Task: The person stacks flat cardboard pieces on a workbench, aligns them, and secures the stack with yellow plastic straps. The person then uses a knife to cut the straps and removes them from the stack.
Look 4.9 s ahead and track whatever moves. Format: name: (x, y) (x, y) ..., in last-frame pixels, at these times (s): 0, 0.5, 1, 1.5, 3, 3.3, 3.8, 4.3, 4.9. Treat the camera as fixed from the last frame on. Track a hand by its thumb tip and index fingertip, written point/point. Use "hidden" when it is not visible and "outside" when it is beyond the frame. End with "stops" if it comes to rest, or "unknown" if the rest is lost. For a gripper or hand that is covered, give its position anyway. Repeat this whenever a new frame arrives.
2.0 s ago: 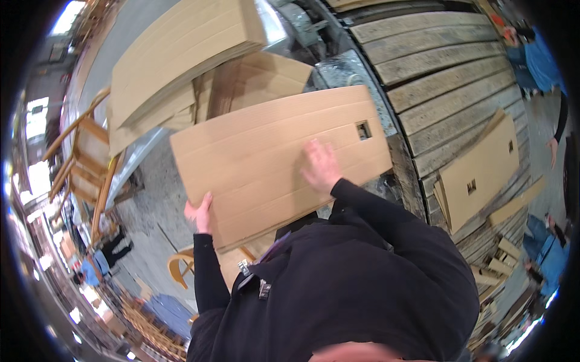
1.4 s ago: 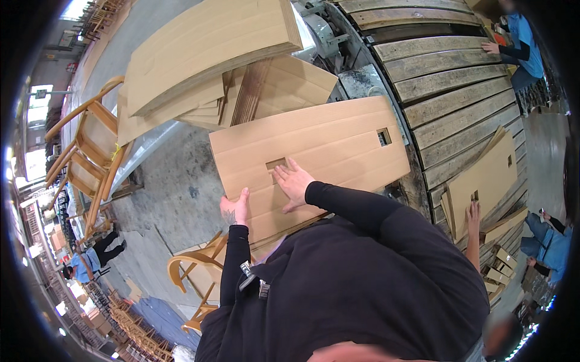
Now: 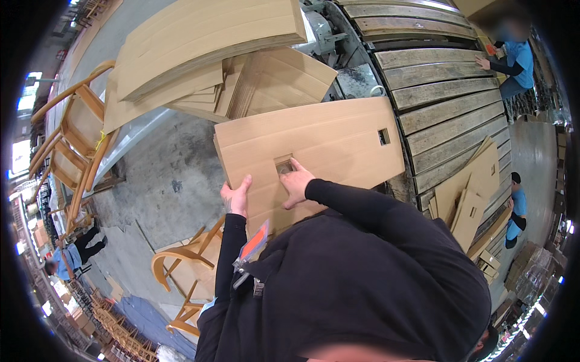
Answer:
first bunch of die-cut cardboard sheets: (310, 158) (317, 152) (315, 144) (348, 135) (444, 106) stops
second bunch of die-cut cardboard sheets: (207, 38) (207, 38) (207, 38) (207, 38) (197, 24) (193, 27) (191, 27) (190, 35) (267, 116)
left hand: (251, 180)/(239, 175) (249, 168)/(237, 163) (226, 166)/(211, 156) (222, 162)/(204, 142) (228, 159)/(228, 159) (212, 154)/(214, 155) (212, 93)/(216, 94) (222, 63)/(229, 65) (122, 172)/(133, 145)
right hand: (287, 210)/(285, 177) (287, 194)/(285, 165) (383, 164)/(387, 153) (393, 151)/(395, 146) (273, 19)/(290, 16) (274, 20)/(294, 17) (262, 37)/(286, 29) (243, 48)/(247, 57) (385, 119)/(374, 110)

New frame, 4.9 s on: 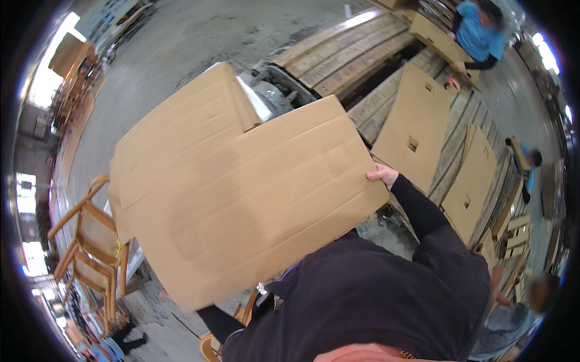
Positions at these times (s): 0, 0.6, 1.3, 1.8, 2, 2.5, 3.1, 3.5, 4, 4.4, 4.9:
second bunch of die-cut cardboard sheets: (263, 208) (305, 204) (288, 206) (292, 202) (292, 203) (307, 189) (324, 182) (327, 180) (408, 137) (463, 157) (454, 150)
left hand: (159, 291)/(159, 266) (236, 257)/(229, 253) (221, 263)/(211, 258) (224, 265)/(214, 261) (225, 265)/(213, 261) (245, 248)/(237, 244) (281, 226)/(270, 226) (283, 222)/(272, 220) (357, 186)/(349, 184) (372, 191)/(370, 191) (231, 184)/(235, 184)
right hand: (363, 176)/(351, 169) (364, 179)/(366, 172) (319, 195)/(331, 183) (319, 181)/(330, 182) (322, 176)/(332, 179) (349, 156)/(360, 161) (299, 223)/(298, 200) (294, 225)/(309, 205) (374, 184)/(384, 175) (415, 184)/(418, 170) (236, 136)/(244, 140)

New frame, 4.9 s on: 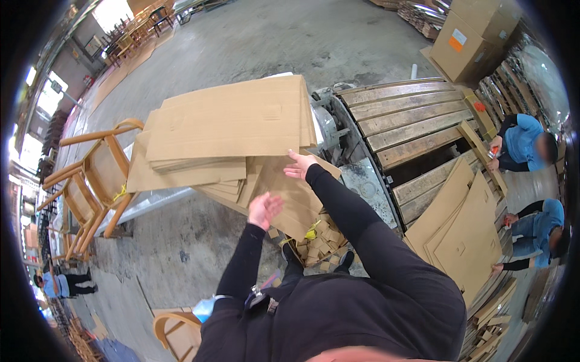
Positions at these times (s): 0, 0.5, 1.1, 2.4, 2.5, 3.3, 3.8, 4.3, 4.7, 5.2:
third bunch of die-cut cardboard sheets: (227, 119) (231, 120) (237, 128) (230, 122) (227, 122) (226, 147) (233, 122) (229, 125) (235, 125) (272, 166)
left hand: (267, 193)/(269, 194) (256, 166)/(265, 169) (261, 145)/(276, 158) (254, 149)/(262, 155) (253, 148)/(261, 155) (202, 199)/(212, 205) (98, 177)/(104, 170) (105, 159)/(111, 151) (112, 160)/(118, 150) (143, 171)/(147, 165)
right hand: (290, 151)/(293, 158) (299, 136)/(316, 132) (294, 134)/(312, 138) (297, 140)/(312, 144) (295, 140)/(310, 144) (291, 148)/(298, 135) (373, 142)/(378, 106) (320, 100)/(328, 82) (317, 104)/(325, 90) (380, 163)/(383, 155)

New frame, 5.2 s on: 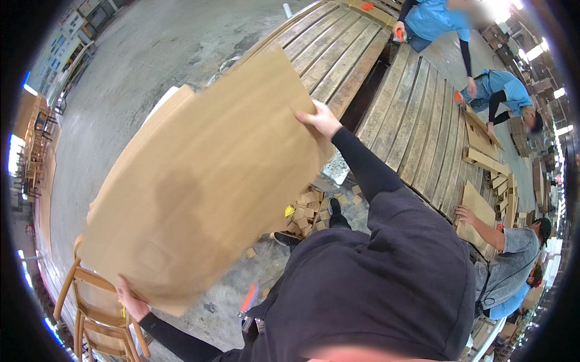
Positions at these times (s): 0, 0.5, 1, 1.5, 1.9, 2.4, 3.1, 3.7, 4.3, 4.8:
third bunch of die-cut cardboard sheets: (208, 181) (320, 194) (320, 198) (314, 196) (309, 196) (294, 192) (275, 219) (277, 213) (383, 107) (397, 60)
thin tape roll ring: hidden hidden (315, 138) (315, 138) (315, 138) (295, 124) hidden hidden (297, 129) (297, 129)
left hand: (118, 278)/(118, 269) (234, 277)/(227, 271) (240, 293)/(228, 288) (235, 293)/(224, 287) (236, 292)/(224, 286) (241, 295)/(229, 290) (242, 280)/(233, 278) (244, 277)/(229, 272) (362, 143)/(347, 139) (261, 211)/(261, 210)
right hand: (297, 114)/(296, 104) (337, 160)/(341, 154) (315, 194)/(321, 175) (310, 194)/(317, 178) (307, 163)/(313, 154) (295, 127)/(299, 130) (288, 267)/(267, 255) (296, 279)/(282, 255) (384, 145)/(383, 126) (254, 151)/(253, 153)

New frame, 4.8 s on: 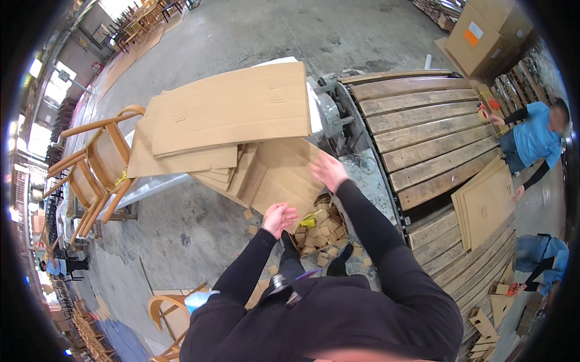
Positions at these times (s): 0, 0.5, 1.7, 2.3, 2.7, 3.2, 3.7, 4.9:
fourth bunch of die-cut cardboard sheets: (231, 107) (248, 120) (287, 235) (291, 233) (291, 230) (293, 226) (436, 210) (455, 214)
fifth bunch of die-cut cardboard sheets: (172, 163) (172, 163) (172, 163) (172, 163) (172, 163) (172, 163) (172, 163) (171, 130)
left hand: (287, 203)/(287, 203) (170, 192)/(193, 178) (212, 233)/(206, 227) (213, 234)/(206, 226) (223, 229)/(215, 224) (224, 231)/(216, 224) (384, 213)/(362, 205) (184, 171)/(196, 175)
right hand: (320, 154)/(318, 156) (348, 139)/(345, 134) (338, 233)/(354, 220) (339, 223)/(354, 218) (269, 270)/(263, 242) (263, 280)/(274, 253) (418, 244)/(423, 222) (224, 149)/(234, 142)

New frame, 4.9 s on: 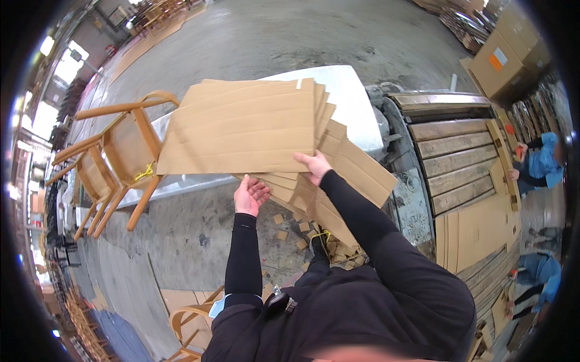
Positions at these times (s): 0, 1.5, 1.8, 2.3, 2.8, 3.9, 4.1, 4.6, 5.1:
fifth bunch of die-cut cardboard sheets: (240, 127) (307, 150) (297, 154) (292, 151) (326, 178) (330, 249) (330, 249) (332, 252) (336, 242)
white printed paper label: (299, 84) (456, 138) (462, 150) (458, 178) (452, 162) (405, 216) (403, 219) (402, 213) (413, 285)
left hand: (243, 175)/(253, 180) (145, 154)/(152, 142) (138, 153)/(150, 139) (137, 147)/(150, 134) (155, 157)/(164, 153) (296, 247)/(280, 242) (292, 246)/(277, 242) (288, 247)/(277, 243) (289, 231)/(276, 228)
right hand: (297, 156)/(303, 150) (408, 174)/(411, 157) (401, 174)/(405, 158) (396, 168)/(403, 155) (423, 193)/(425, 184) (417, 204)/(416, 203) (415, 207)/(415, 202) (410, 211)/(410, 211) (406, 279)/(404, 277)

